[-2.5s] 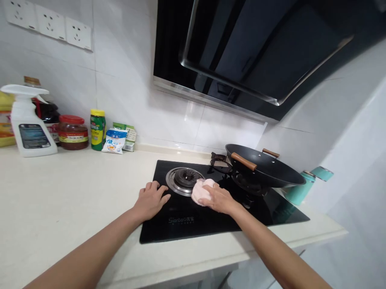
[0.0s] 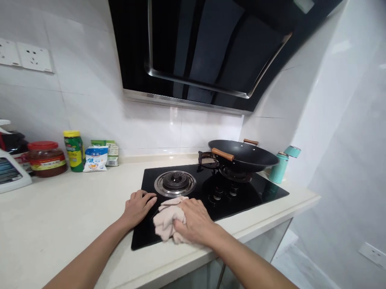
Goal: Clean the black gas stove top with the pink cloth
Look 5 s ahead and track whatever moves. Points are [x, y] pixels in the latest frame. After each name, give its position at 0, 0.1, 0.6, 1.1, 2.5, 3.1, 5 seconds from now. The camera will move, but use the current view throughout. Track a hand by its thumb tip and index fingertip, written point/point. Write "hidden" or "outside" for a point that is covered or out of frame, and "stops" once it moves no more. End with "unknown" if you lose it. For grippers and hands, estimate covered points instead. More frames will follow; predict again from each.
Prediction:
pink cloth with purple stripe: [171, 219] [180, 214] [200, 183] [201, 185] [259, 199] [233, 180] [276, 196]
right hand: [176, 223]/[176, 212] [183, 212]/[184, 203] [199, 182]/[201, 178] [195, 190]/[199, 180] [259, 199]/[259, 190] [233, 179]/[233, 174] [260, 185]/[261, 182]

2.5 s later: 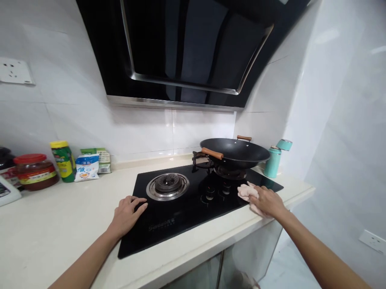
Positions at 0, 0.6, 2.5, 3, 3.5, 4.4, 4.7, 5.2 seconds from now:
pink cloth with purple stripe: [252, 197] [226, 179] [269, 192] [258, 195] [248, 198] [237, 192] [247, 200] [250, 222]
right hand: [252, 196]/[251, 187] [225, 178]/[226, 173] [252, 182]/[254, 179] unknown

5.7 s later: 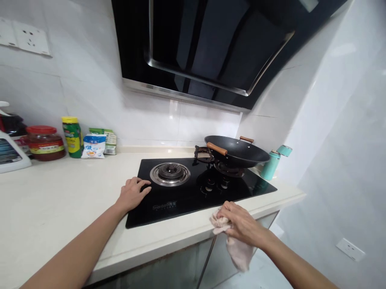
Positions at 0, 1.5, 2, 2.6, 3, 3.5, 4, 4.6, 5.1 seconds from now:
pink cloth with purple stripe: [235, 241] [240, 188] [226, 180] [222, 181] [209, 174] [195, 177] [186, 187] [172, 213] [233, 197]
right hand: [228, 232]/[219, 222] [234, 181]/[237, 179] [219, 175]/[220, 176] [221, 188]/[212, 177] [205, 177]/[202, 170] [187, 177]/[189, 172] [180, 186]/[181, 178] [170, 229]/[165, 210] [233, 185]/[232, 182]

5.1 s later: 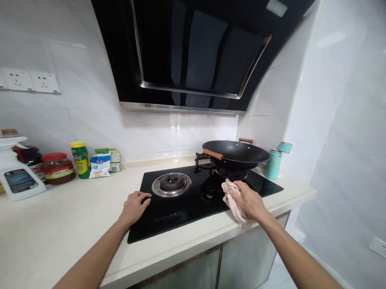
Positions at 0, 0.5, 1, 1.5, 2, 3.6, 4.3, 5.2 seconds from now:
pink cloth with purple stripe: [234, 201] [216, 190] [219, 205] [184, 241] [176, 222] [283, 233] [343, 245] [261, 266]
left hand: [149, 198]/[152, 197] [148, 198]/[151, 197] [149, 198]/[152, 197] [150, 202]/[154, 199] [165, 213]/[164, 204] [290, 260]/[277, 231] outside [208, 281]/[237, 281]
right hand: [233, 189]/[232, 186] [208, 181]/[210, 176] [213, 201]/[218, 193] [183, 232]/[182, 226] [181, 211]/[183, 208] [296, 207]/[298, 214] [331, 213]/[340, 220] [268, 213]/[264, 213]

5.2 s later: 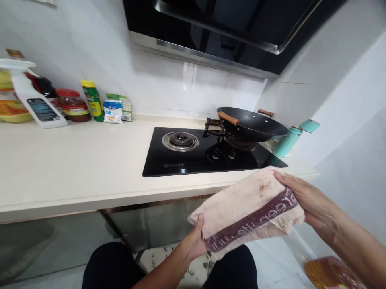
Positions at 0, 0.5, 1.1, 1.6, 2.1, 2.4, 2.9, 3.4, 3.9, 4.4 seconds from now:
pink cloth with purple stripe: [247, 211] [220, 234] [282, 205] [224, 218] [218, 208] [211, 199] [181, 214] [169, 173] [173, 169] [195, 173]
right hand: [271, 176]/[265, 176] [248, 203]/[245, 203] [327, 211]/[319, 203] [248, 222]/[247, 218] [259, 198]/[260, 193] [258, 182]/[257, 180] [229, 172]/[228, 177] [220, 162]/[217, 163] [239, 165]/[236, 165] [239, 165]/[237, 167]

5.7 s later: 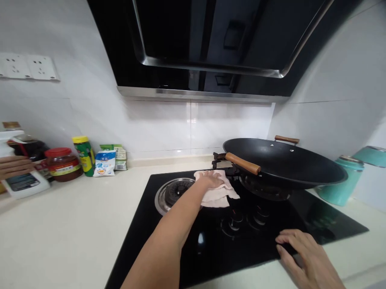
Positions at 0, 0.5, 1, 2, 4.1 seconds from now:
pink cloth with purple stripe: [216, 188] [201, 179] [179, 177] [157, 224] outside
left hand: [225, 181]/[220, 174] [204, 174]/[202, 168] [180, 175]/[180, 170] [157, 228]/[161, 212] outside

